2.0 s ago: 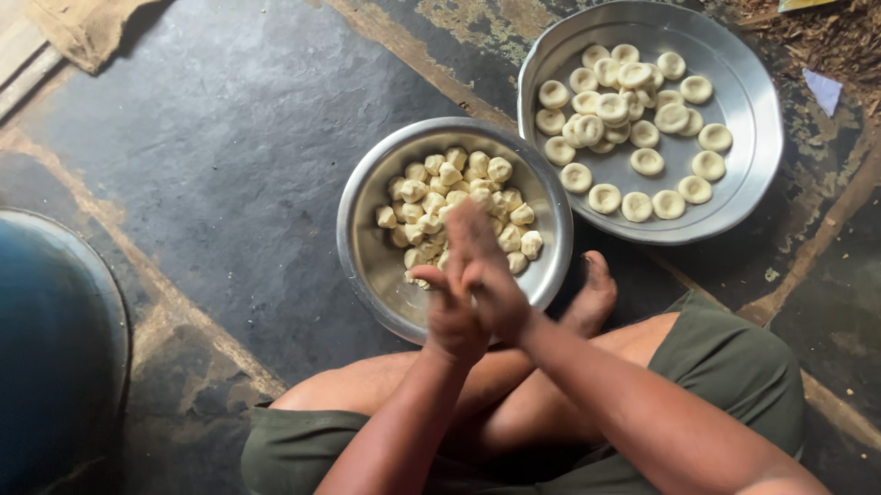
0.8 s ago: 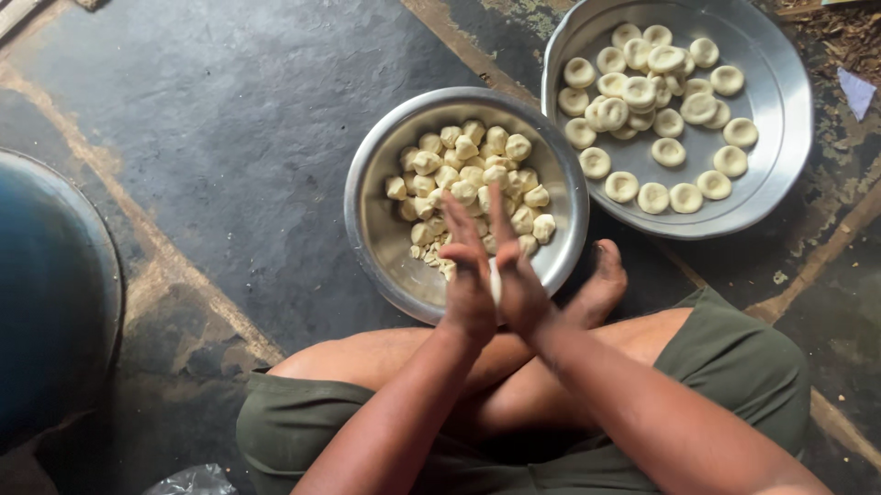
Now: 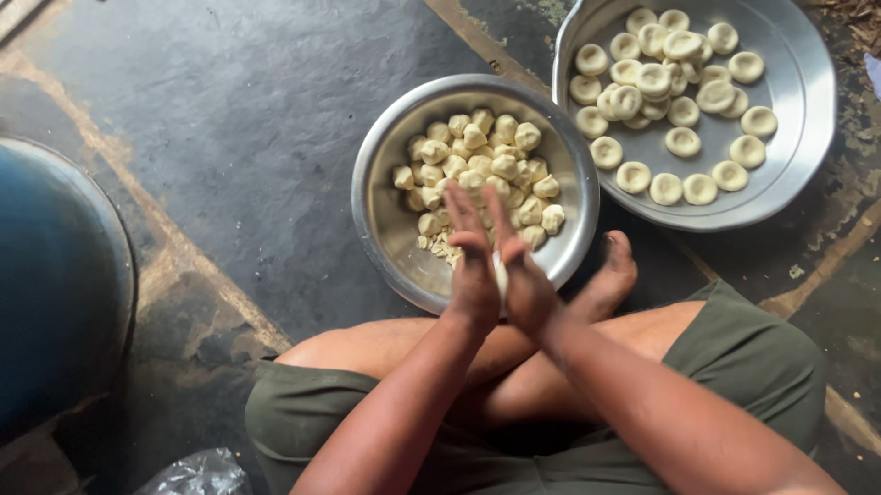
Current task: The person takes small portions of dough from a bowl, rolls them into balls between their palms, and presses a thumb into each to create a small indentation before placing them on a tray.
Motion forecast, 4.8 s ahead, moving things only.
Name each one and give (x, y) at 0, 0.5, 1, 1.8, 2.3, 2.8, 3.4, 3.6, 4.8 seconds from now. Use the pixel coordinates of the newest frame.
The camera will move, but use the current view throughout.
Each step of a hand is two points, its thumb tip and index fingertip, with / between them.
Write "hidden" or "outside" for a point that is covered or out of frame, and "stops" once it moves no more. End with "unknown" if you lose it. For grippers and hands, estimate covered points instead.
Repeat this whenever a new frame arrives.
pale dough piece: (500, 276) (504, 287) (527, 272) (512, 244) (498, 217) (497, 268) (514, 304) (508, 289) (690, 84)
left hand: (486, 249)/(458, 186) (517, 246)/(455, 184) (495, 230)/(473, 183) (467, 214)/(530, 226) (436, 210)/(475, 202) (451, 210)/(520, 219) (513, 244)/(534, 244) (509, 222)/(525, 212) (441, 178)/(447, 178)
right hand: (529, 243)/(499, 187) (528, 238)/(485, 190) (559, 216)/(514, 160) (583, 193)/(554, 142) (489, 239)/(481, 219) (511, 270)/(492, 261) (521, 254)/(506, 208) (548, 231)/(507, 201) (529, 232)/(532, 222)

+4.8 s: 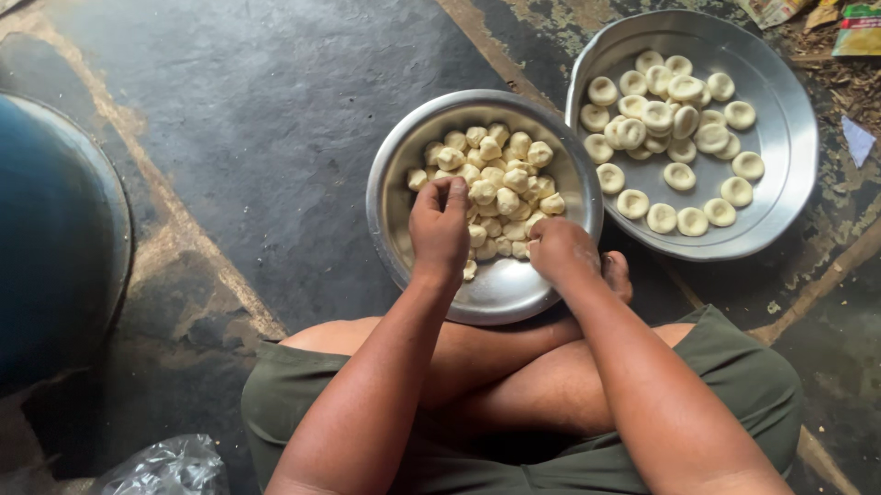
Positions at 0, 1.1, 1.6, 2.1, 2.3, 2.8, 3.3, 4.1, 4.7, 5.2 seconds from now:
pale dough piece: hidden (536, 231) (551, 238) (535, 249) (528, 254) (531, 262) (515, 272) (510, 273) (532, 276) (514, 276)
left hand: (460, 181)/(465, 183) (520, 216)/(521, 253) (504, 214)/(504, 238) (429, 184)/(495, 173) (476, 221)/(538, 202) (494, 250)/(490, 193) (495, 234)/(466, 179) (514, 231)/(465, 176) (491, 238)/(473, 184) (469, 234)/(470, 186)
right hand: (533, 245)/(537, 235) (531, 238)/(512, 216) (527, 243)/(525, 234) (481, 263)/(478, 210) (542, 229)/(534, 172) (498, 261)/(511, 192) (533, 232)/(527, 186) (552, 235)/(523, 179) (562, 240)/(523, 176) (523, 246)/(504, 187)

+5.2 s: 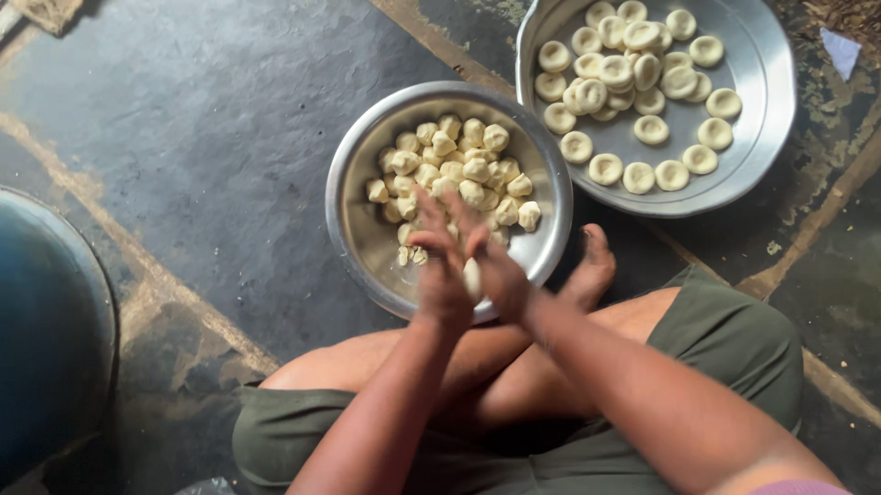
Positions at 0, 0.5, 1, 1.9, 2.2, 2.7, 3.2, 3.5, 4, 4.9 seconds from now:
pale dough piece: (472, 278) (486, 260) (467, 215) (496, 304) (499, 295) (471, 255) (631, 131) stops
left hand: (417, 243)/(423, 187) (430, 230)/(450, 185) (415, 215)/(475, 202) (471, 230)/(505, 239) (487, 246)/(488, 232) (425, 195)/(434, 195) (392, 185)/(412, 186) (377, 181)/(399, 180) (393, 176)/(408, 177) (446, 187)/(454, 206)
right hand: (472, 248)/(452, 185) (506, 219)/(472, 150) (469, 237)/(467, 203) (451, 288)/(447, 227) (465, 263)/(463, 218) (474, 261)/(477, 251) (536, 200)/(535, 199) (502, 233)/(508, 226) (456, 268)/(457, 259) (489, 224)/(482, 201)

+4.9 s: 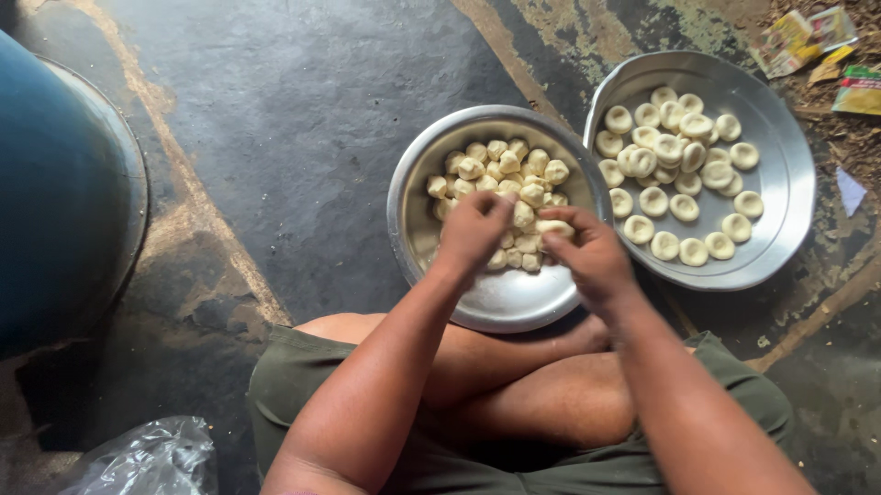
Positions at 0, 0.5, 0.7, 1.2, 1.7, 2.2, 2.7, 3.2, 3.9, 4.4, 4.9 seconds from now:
pale dough piece: (553, 230) (560, 249) (563, 239) (548, 262) (532, 288) (528, 285) (517, 304) (534, 310) (519, 309) (543, 284) (513, 257)
left hand: (515, 195)/(511, 215) (553, 234)/(554, 257) (537, 235)/(533, 247) (525, 225)/(543, 200) (562, 249)/(542, 194) (536, 254)/(524, 198) (552, 251)/(521, 194) (549, 251)/(525, 188) (556, 251)/(512, 178) (555, 242)/(536, 186) (506, 221)/(550, 237)
right hand: (539, 240)/(536, 218) (553, 255)/(551, 242) (576, 235)/(573, 244) (570, 250)/(552, 192) (571, 269)/(555, 200) (573, 255)/(571, 190) (600, 260)/(563, 193) (612, 261)/(566, 196) (589, 259)/(556, 191) (546, 255)/(557, 196) (566, 235)/(574, 201)

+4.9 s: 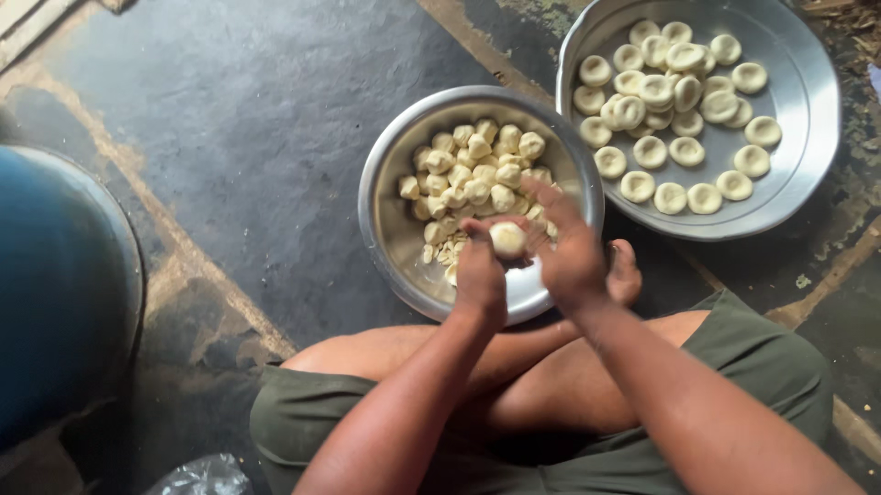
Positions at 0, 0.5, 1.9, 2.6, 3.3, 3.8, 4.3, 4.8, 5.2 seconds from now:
pale dough piece: (507, 239) (480, 246) (507, 237) (675, 133) stops
pale dough piece: hidden hidden hidden hidden (516, 231) (549, 237) (512, 269) (510, 274) (505, 285)
left hand: (468, 215)/(526, 218) (415, 211)/(454, 191) (465, 195)/(442, 195) (417, 177)/(419, 175) (515, 233)/(513, 250) (515, 224)/(517, 254) (469, 223)/(510, 197) (530, 243)/(487, 178) (497, 266)/(445, 190)
right hand: (525, 220)/(529, 181) (477, 274)/(475, 242) (520, 235)/(519, 235) (489, 253)/(480, 249) (517, 248)/(505, 208) (530, 255)/(530, 237) (515, 266)/(500, 208) (498, 259)/(511, 172) (573, 214)/(503, 174)

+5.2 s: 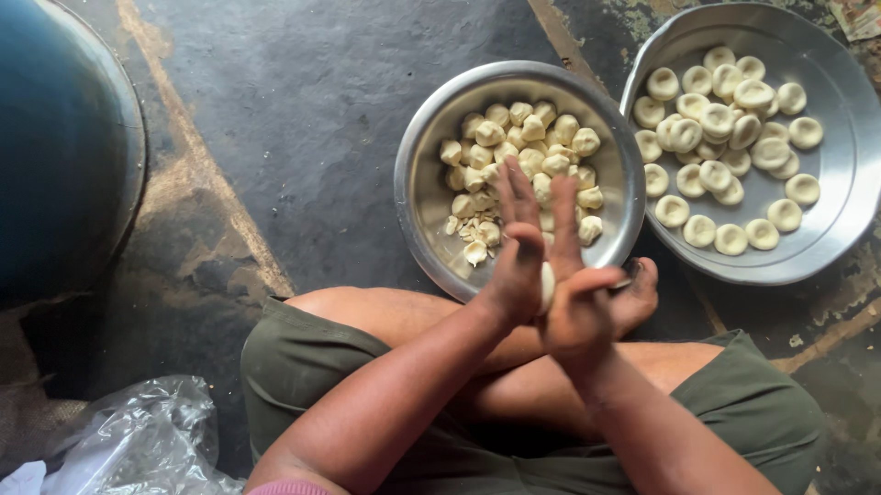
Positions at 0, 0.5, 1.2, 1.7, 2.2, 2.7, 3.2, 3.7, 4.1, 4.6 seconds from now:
pale dough piece: (545, 287) (576, 280) (579, 282) (601, 274) (587, 226) (530, 244) (576, 324) (537, 273) (670, 190) (747, 173)
left hand: (551, 267)/(507, 175) (550, 234)/(526, 164) (529, 227)/(516, 172) (540, 223)/(533, 169) (513, 197)/(565, 215) (451, 184)/(503, 185) (564, 263)/(582, 238) (533, 209)/(552, 206) (483, 154)/(484, 160) (478, 138)/(482, 140)
right hand: (636, 234)/(571, 174) (600, 248)/(584, 170) (608, 233)/(569, 180) (611, 224)/(574, 172) (574, 235)/(600, 187) (514, 276)/(518, 239) (568, 287)/(557, 223) (587, 246)/(558, 238) (643, 206)/(635, 207) (489, 235)/(496, 232)

